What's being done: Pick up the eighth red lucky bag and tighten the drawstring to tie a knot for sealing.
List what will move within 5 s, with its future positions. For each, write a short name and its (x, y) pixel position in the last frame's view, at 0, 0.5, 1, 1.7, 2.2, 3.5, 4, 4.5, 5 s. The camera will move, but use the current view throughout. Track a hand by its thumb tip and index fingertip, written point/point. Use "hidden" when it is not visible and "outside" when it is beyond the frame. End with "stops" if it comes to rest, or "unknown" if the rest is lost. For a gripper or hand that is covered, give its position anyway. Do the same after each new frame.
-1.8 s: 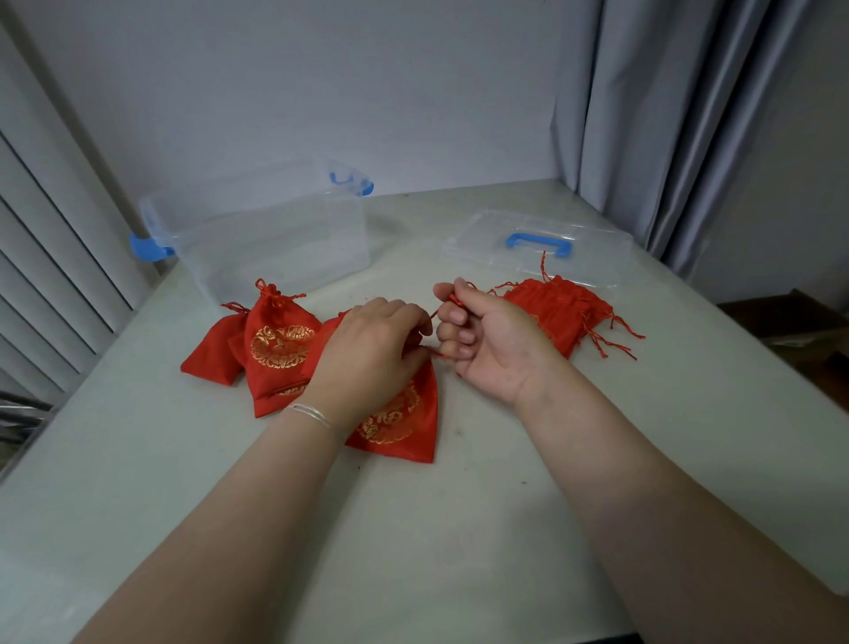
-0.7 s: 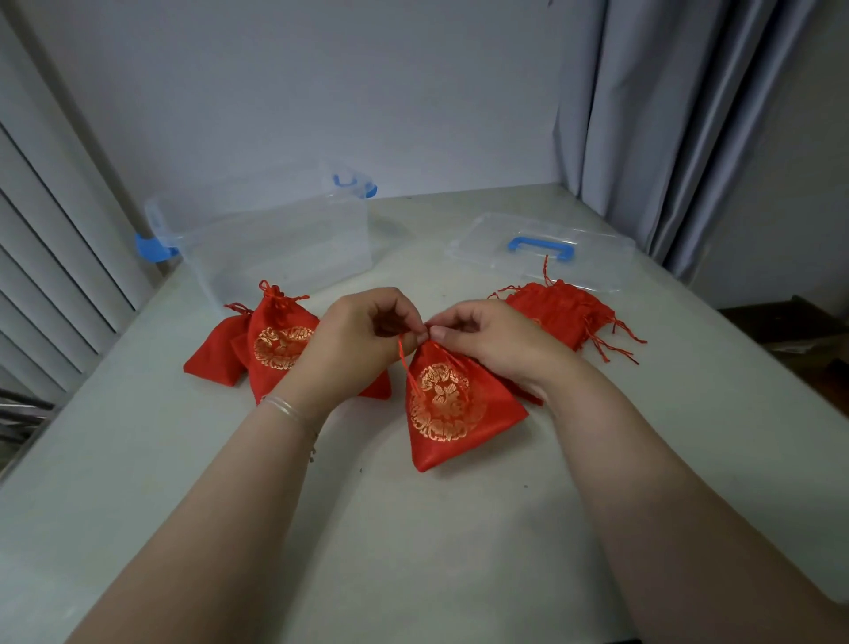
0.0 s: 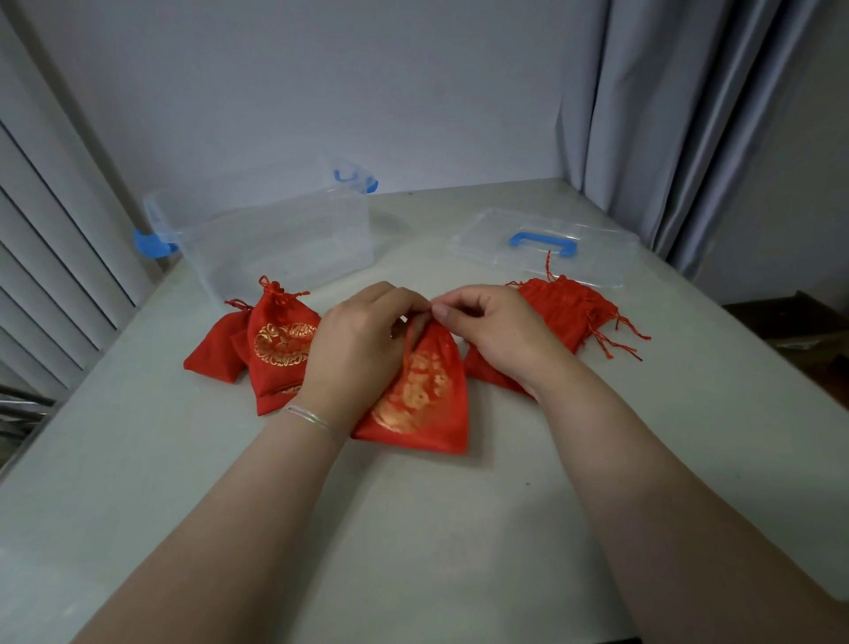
red drawstring bag with gold emblem: (422, 392) (407, 387) (401, 373) (398, 406) (395, 420) (399, 407) (409, 397) (398, 389) (407, 368)
left hand: (426, 310)/(428, 308) (423, 309)/(425, 305) (408, 303)/(403, 305) (400, 314)/(389, 309) (416, 310)/(415, 347) (416, 324)/(417, 325) (425, 334)/(424, 320) (417, 322)/(422, 322) (427, 314)/(435, 303)
right hand: (431, 307)/(421, 307) (437, 309)/(436, 315) (449, 309)/(447, 321) (422, 317)/(427, 324) (412, 320)/(419, 325) (429, 301)/(445, 331) (430, 321)/(419, 323) (417, 317)/(429, 331) (429, 316)/(426, 317)

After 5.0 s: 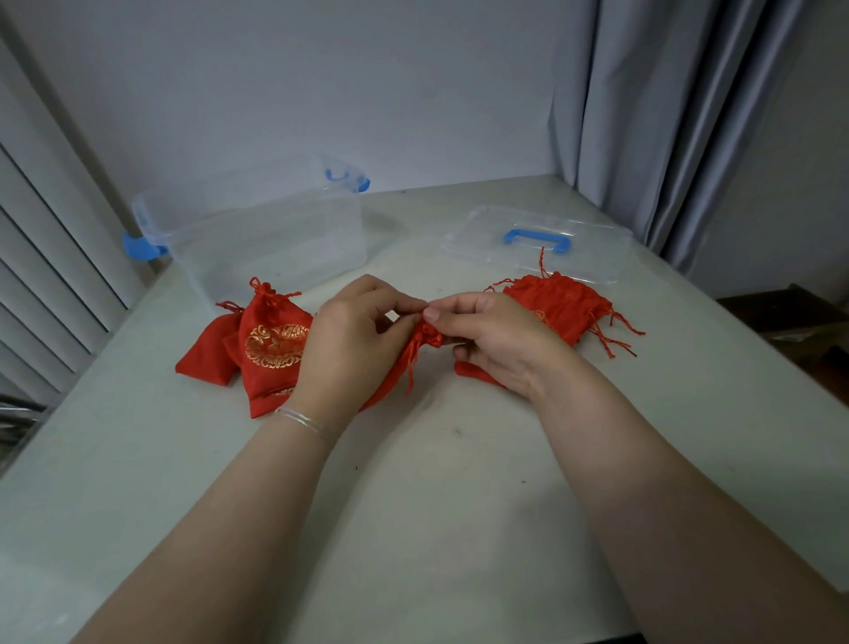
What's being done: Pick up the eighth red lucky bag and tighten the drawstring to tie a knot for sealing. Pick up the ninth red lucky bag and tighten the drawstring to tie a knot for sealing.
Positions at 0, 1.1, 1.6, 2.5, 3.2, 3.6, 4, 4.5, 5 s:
red drawstring bag with gold emblem: (395, 369) (390, 368) (334, 323) (348, 311) stops
red drawstring bag with gold emblem: (544, 308) (544, 308) (499, 326) (509, 327) (484, 383) (431, 366) (417, 364) (417, 370) (407, 373)
left hand: (420, 314)/(427, 302) (393, 288)/(391, 294) (313, 312)/(288, 296) (429, 322)/(431, 315) (463, 337)/(448, 337) (403, 311)/(417, 303) (330, 287)/(352, 291) (294, 279)/(316, 293) (346, 267)/(372, 288)
right hand: (421, 315)/(419, 316) (443, 290)/(451, 296) (493, 310)/(539, 285) (521, 293)/(528, 288) (436, 299)/(441, 298) (423, 299)/(430, 306) (450, 271)/(471, 313) (469, 278)/(482, 316) (404, 324)/(400, 287)

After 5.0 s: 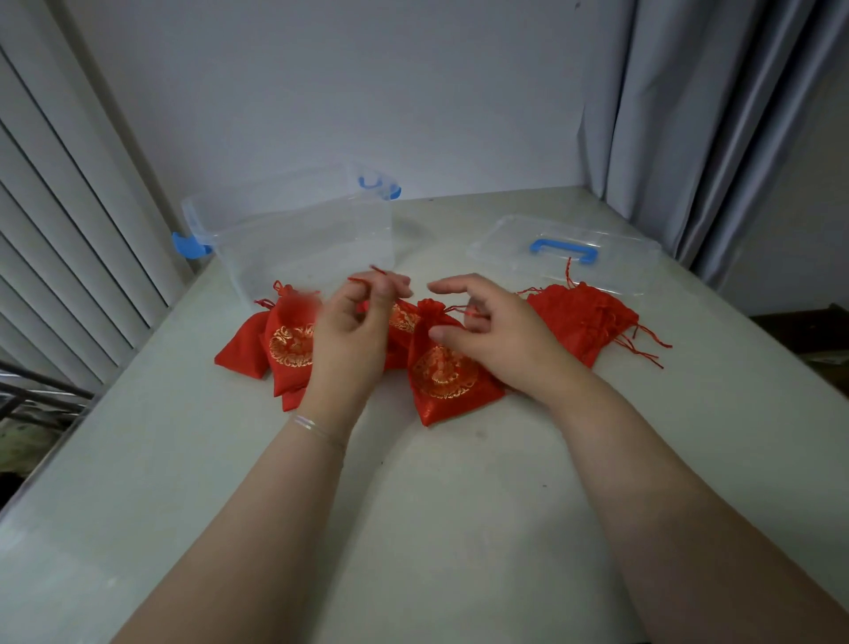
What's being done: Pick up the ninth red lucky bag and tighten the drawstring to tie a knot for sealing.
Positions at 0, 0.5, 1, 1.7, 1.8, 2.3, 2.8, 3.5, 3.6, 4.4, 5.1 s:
red drawstring bag with gold emblem: (446, 368) (456, 376) (455, 372) (438, 377) (435, 381) (437, 391) (438, 382) (423, 380) (420, 379) (422, 383) (431, 373)
left hand: (382, 270)/(406, 291) (464, 338)/(448, 288) (436, 316)/(434, 297) (401, 316)/(383, 334) (414, 316)/(394, 337) (447, 318)/(436, 332) (434, 337)/(440, 312) (397, 333)/(433, 316) (396, 339)/(434, 319) (428, 340)/(415, 323) (405, 322)/(416, 307)
right hand: (433, 327)/(431, 292) (446, 297)/(428, 309) (459, 284)/(439, 289) (434, 335)/(420, 311) (422, 341)/(408, 306) (429, 333)/(422, 339) (425, 320)/(412, 319) (423, 323)/(410, 333) (421, 330)/(405, 337) (449, 295)/(426, 307) (452, 325)/(450, 355)

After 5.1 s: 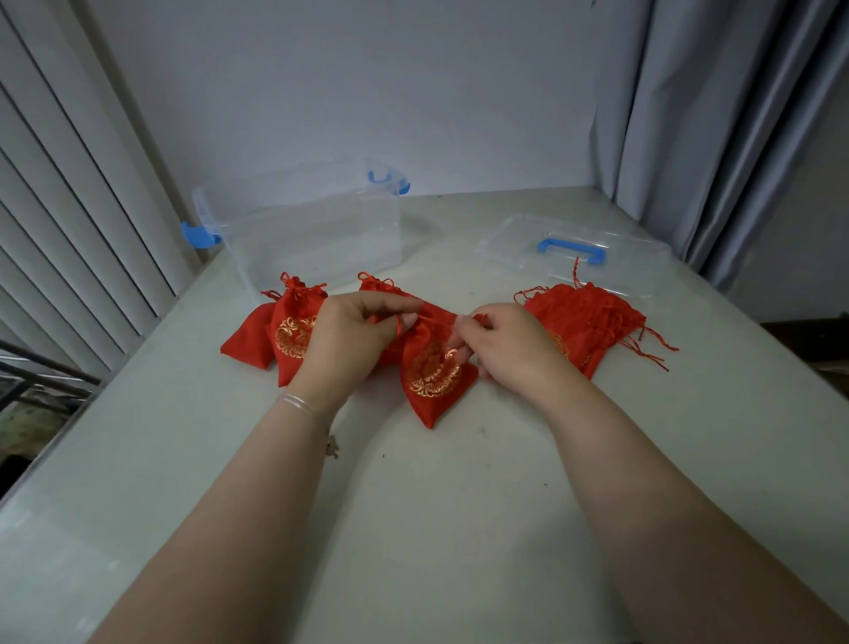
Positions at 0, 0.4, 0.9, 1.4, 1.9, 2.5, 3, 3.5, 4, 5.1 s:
red drawstring bag with gold emblem: (435, 368) (452, 375) (438, 381) (437, 377) (448, 357) (433, 389) (433, 391) (433, 388) (432, 385) (449, 395)
left hand: (411, 316)/(422, 301) (424, 335)/(432, 323) (423, 315)/(440, 310) (427, 303)/(416, 319) (439, 310)/(421, 314) (441, 331)/(438, 320) (422, 321)/(434, 313) (440, 316)/(444, 318) (429, 322)/(428, 314) (428, 332)/(441, 318)
right hand: (458, 321)/(455, 350) (451, 320)/(432, 311) (446, 312)/(448, 323) (460, 319)/(460, 329) (463, 304)/(463, 304) (441, 324)/(441, 322) (424, 322)/(439, 303) (447, 311)/(423, 296) (436, 328)/(441, 336) (437, 317)/(445, 331)

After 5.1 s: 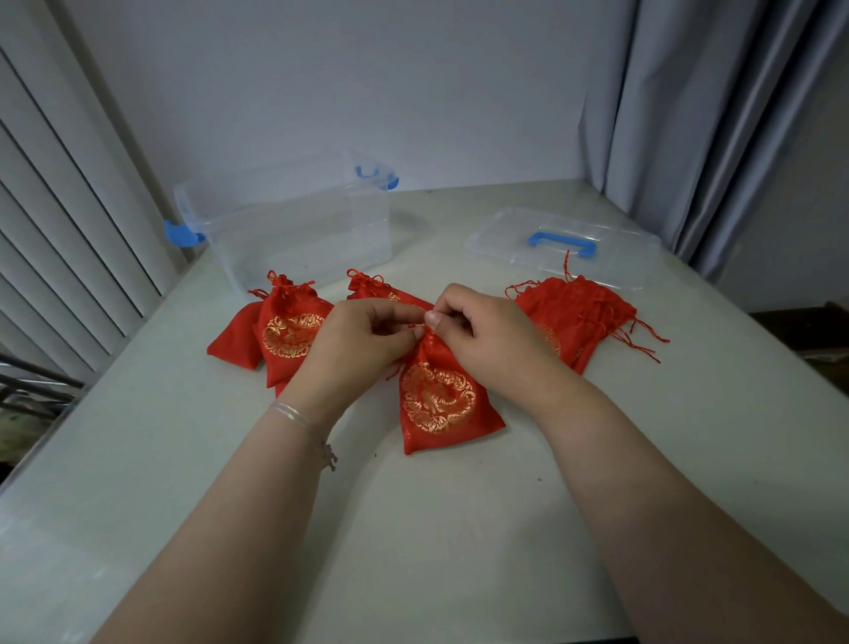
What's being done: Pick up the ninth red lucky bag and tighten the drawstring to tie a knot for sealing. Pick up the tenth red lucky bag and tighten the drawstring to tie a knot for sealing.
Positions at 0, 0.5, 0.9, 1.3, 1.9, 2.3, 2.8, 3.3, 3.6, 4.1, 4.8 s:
red drawstring bag with gold emblem: (440, 392) (440, 392) (436, 392) (436, 398) (433, 384) (432, 367) (335, 339) stops
red drawstring bag with gold emblem: (557, 320) (557, 320) (557, 320) (557, 320) (557, 320) (557, 320) (518, 336) (496, 324) (439, 353) (412, 365) (435, 345)
left hand: (418, 328)/(431, 314) (417, 330)/(422, 324) (429, 324)/(432, 319) (443, 326)/(445, 326) (435, 319)/(440, 314) (422, 303)/(419, 304) (318, 302)/(309, 273) (400, 285)/(402, 298) (434, 286)/(435, 305) (364, 280)/(395, 299) (331, 306)/(367, 292)
right hand: (427, 313)/(435, 327) (424, 314)/(434, 327) (441, 322)/(428, 314) (455, 339)/(443, 330) (458, 314)/(455, 320) (450, 294)/(455, 287) (523, 308)/(562, 286) (486, 288)/(502, 276) (423, 319)/(446, 306) (449, 322)/(465, 348) (545, 264)/(536, 270)

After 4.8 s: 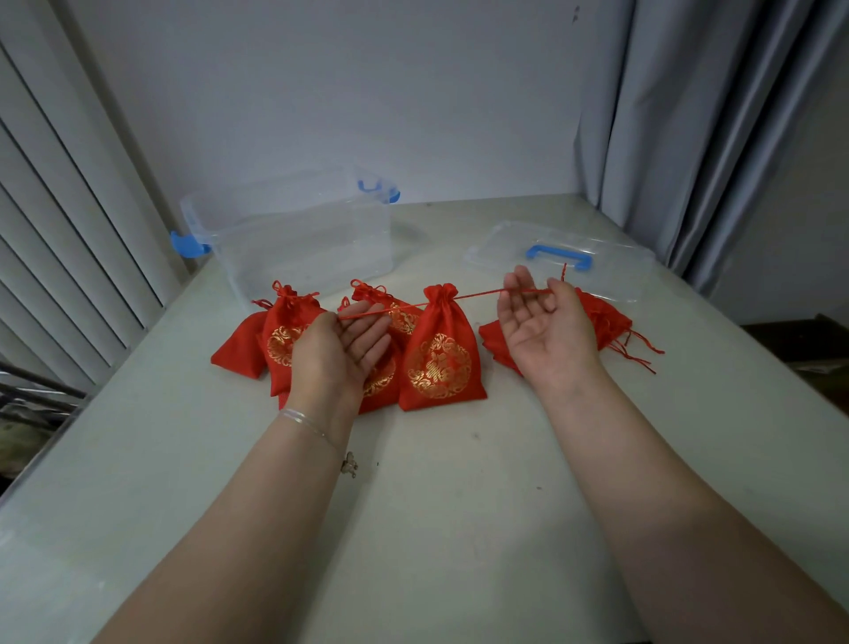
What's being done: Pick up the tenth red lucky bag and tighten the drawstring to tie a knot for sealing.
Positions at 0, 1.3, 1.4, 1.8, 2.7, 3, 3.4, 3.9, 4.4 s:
red drawstring bag with gold emblem: (440, 356) (450, 387) (446, 391) (438, 399) (441, 399) (442, 394) (420, 377) (442, 382) (426, 380)
left hand: (335, 317)/(370, 303) (451, 337)/(446, 295) (442, 339)/(441, 303) (428, 345)/(435, 300) (446, 348)/(441, 335) (431, 327)/(434, 330) (408, 319)/(410, 305) (430, 337)/(430, 320) (421, 319)/(425, 312)
right hand: (543, 277)/(535, 283) (448, 287)/(429, 303) (443, 293)/(425, 309) (424, 310)/(405, 322) (479, 276)/(454, 289) (488, 269)/(466, 278) (444, 294)/(434, 324) (438, 315)/(422, 309) (438, 323)/(421, 311)

